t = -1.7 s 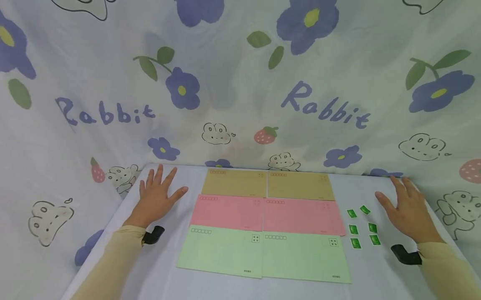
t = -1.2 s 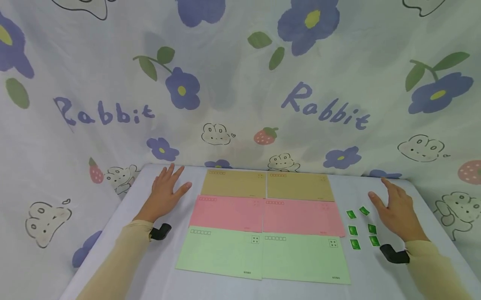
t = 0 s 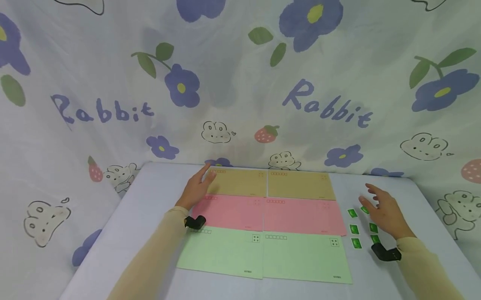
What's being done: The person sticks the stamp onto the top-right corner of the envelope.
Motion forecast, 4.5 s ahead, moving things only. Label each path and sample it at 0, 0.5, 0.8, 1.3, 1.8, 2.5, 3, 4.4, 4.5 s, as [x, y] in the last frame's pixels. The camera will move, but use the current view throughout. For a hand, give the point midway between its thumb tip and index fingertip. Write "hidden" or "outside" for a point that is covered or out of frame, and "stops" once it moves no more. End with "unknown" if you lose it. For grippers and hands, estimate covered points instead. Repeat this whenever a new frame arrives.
left hand: [203, 168] [210, 170] [214, 172] [214, 178] stops
right hand: [358, 192] [352, 197] [351, 200] [348, 208] [347, 210] [348, 213] [349, 214] [348, 206] [347, 206]

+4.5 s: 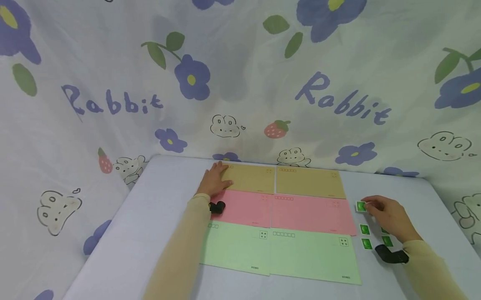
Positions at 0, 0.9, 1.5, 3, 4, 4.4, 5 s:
green postage stamp: [362, 206] [351, 198] [343, 192] [317, 182] [300, 179] [294, 179] [287, 177]
right hand: [359, 205] [348, 195] [341, 189] [314, 180] [296, 177] [290, 176] [282, 175]

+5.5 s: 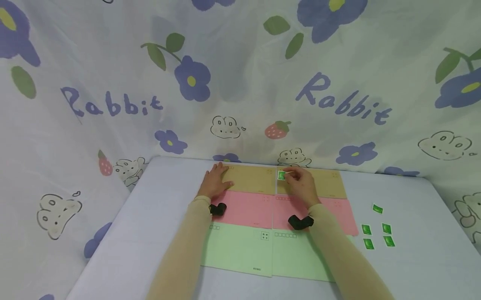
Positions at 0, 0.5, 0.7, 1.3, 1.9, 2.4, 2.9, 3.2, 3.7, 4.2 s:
green postage stamp: [282, 175] [277, 174] [276, 173] [272, 173] stops
right hand: [277, 173] [274, 172] [272, 171] [267, 170] stops

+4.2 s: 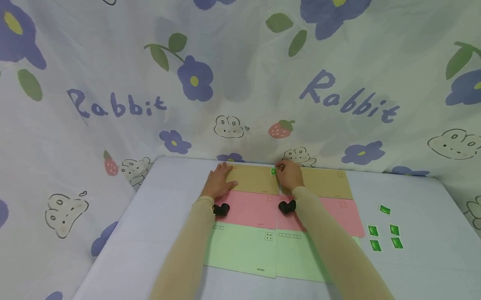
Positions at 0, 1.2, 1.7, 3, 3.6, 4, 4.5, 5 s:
left hand: [225, 175] [226, 175] [226, 175] [226, 175] [225, 175] [225, 174] [234, 171] [253, 168]
right hand: [269, 169] [269, 169] [268, 169] [275, 167] [298, 173] [313, 176] [330, 178] [344, 177]

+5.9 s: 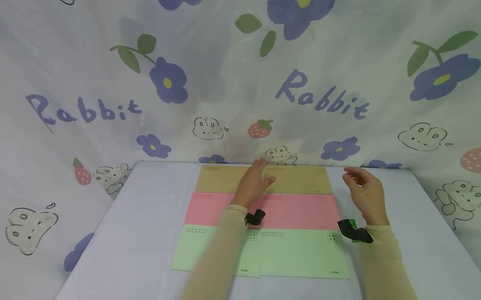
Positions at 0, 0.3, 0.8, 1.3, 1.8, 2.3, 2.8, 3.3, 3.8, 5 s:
left hand: [264, 170] [269, 171] [273, 175] [275, 177] [275, 180] [272, 181] [270, 181] unknown
right hand: [339, 172] [344, 173] [350, 174] [354, 176] [353, 184] [352, 190] [357, 197] stops

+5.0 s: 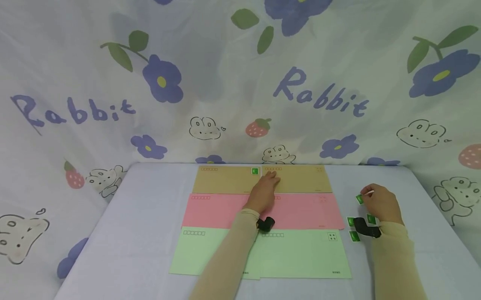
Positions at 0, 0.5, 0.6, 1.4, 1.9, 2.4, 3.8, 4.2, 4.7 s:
green postage stamp: [361, 198] [358, 194] [357, 192] [349, 188] [345, 184] [341, 180] [330, 173] [327, 171] [325, 169]
right hand: [359, 197] [355, 191] [354, 190] [348, 184] [343, 181] [340, 177] [330, 170] [326, 167] [323, 166]

